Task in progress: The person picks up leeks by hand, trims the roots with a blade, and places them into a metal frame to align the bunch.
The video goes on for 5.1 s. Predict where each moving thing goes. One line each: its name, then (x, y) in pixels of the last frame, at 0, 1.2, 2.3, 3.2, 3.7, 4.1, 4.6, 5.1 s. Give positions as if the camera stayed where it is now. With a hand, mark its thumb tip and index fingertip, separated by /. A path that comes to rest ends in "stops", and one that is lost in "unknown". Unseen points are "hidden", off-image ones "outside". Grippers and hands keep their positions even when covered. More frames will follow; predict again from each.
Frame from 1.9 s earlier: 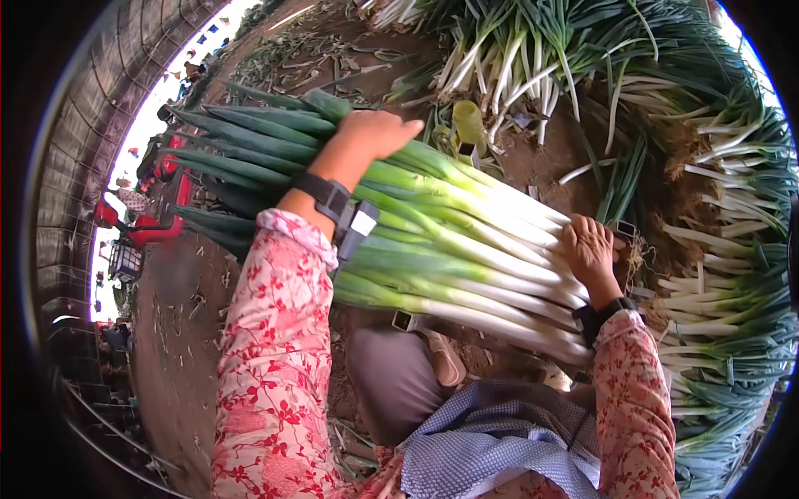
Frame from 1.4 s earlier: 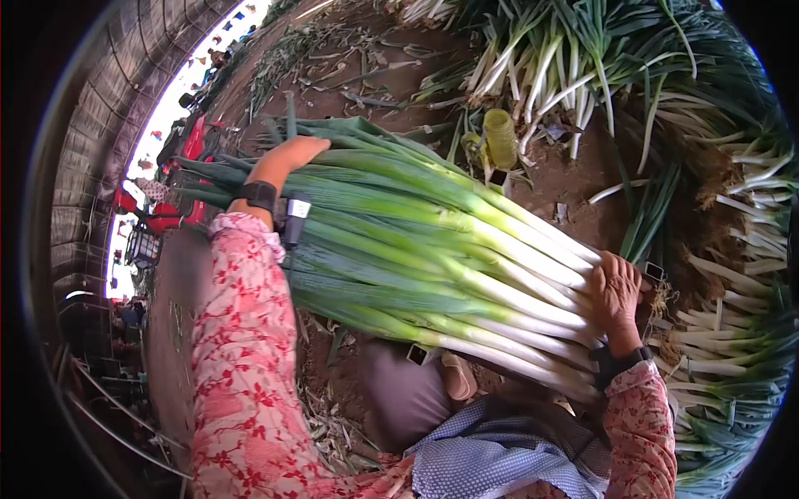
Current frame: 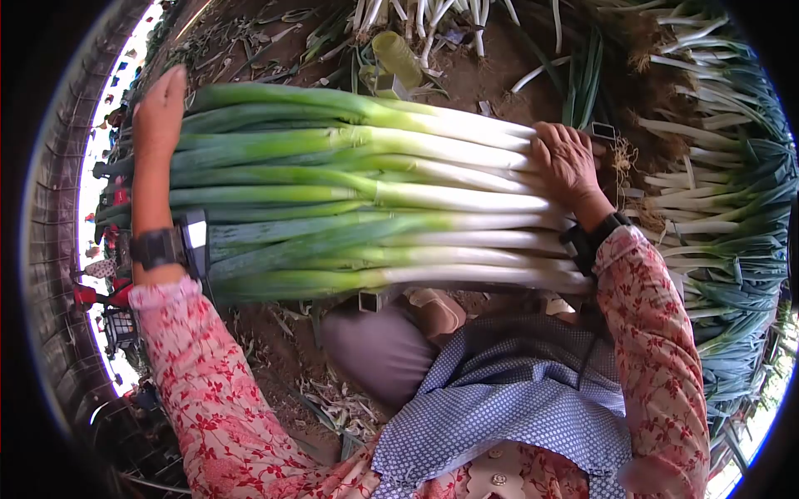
single leek with white stalk and green leaves: hidden hidden (622, 442) (623, 444) (620, 433) (691, 419) (681, 105) (425, 179)
left hand: (188, 75)/(185, 70) (398, 243)/(373, 192) (388, 210)/(367, 169) (380, 197)/(356, 157) (387, 208)/(366, 167) (405, 237)/(376, 196) (403, 236)/(374, 200) (403, 219)/(380, 177)
right hand: (538, 144)/(540, 131) (517, 228)/(519, 190) (623, 399)/(622, 400) (614, 412)/(607, 408) (618, 424)/(623, 421) (708, 427)/(712, 414) (653, 143)/(653, 94) (454, 190)/(441, 157)

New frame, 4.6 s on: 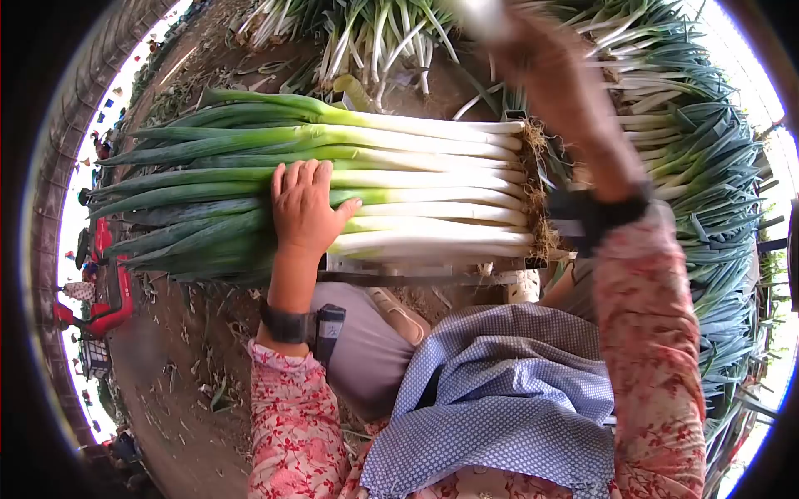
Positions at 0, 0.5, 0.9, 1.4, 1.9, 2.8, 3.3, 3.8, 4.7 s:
single leek with white stalk and green leaves: (478, 15) (365, 152) (356, 156) (357, 157) (344, 161) (352, 150) stops
left hand: (352, 201)/(328, 167) (349, 176)/(331, 141) (336, 160)/(325, 138) (343, 159)/(331, 142) (339, 142)/(329, 119) (292, 105)/(274, 120) (278, 101)/(264, 115) (197, 126)/(188, 134) (197, 103)/(185, 97)
right hand: (498, 58)/(490, 32) (392, 167)/(380, 141) (448, 167)/(448, 156) (483, 166)/(489, 157) (386, 142)/(386, 120) (462, 128)/(464, 110) (476, 139)/(476, 120) stops

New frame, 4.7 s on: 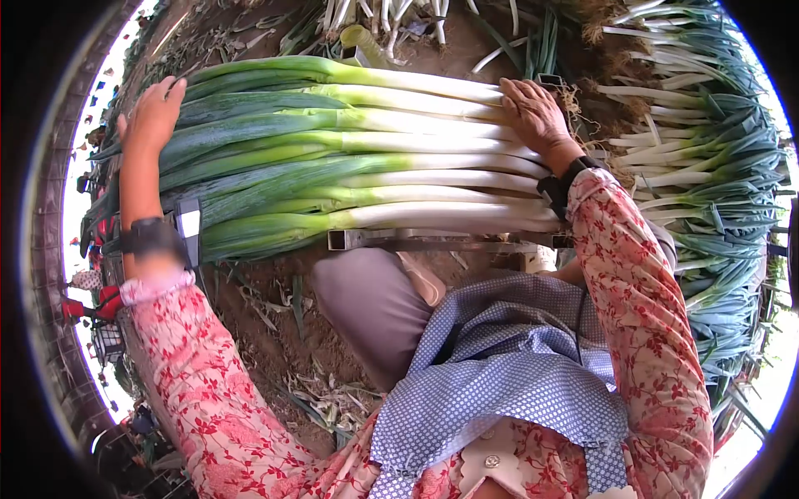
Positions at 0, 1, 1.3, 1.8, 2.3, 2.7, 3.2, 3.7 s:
left hand: (182, 80)/(169, 74) (289, 173)/(262, 136) (225, 241)/(182, 247) (192, 203)/(169, 227) (225, 204)/(179, 198) (338, 112)/(318, 80) (379, 93)/(353, 82) (382, 94)/(356, 87)
right hand: (507, 101)/(505, 81) (468, 179)/(464, 141) (403, 203)/(390, 154) (392, 208)/(378, 161) (398, 199)/(395, 149) (461, 125)/(467, 91) (466, 102)/(461, 78) (474, 96)/(463, 80)

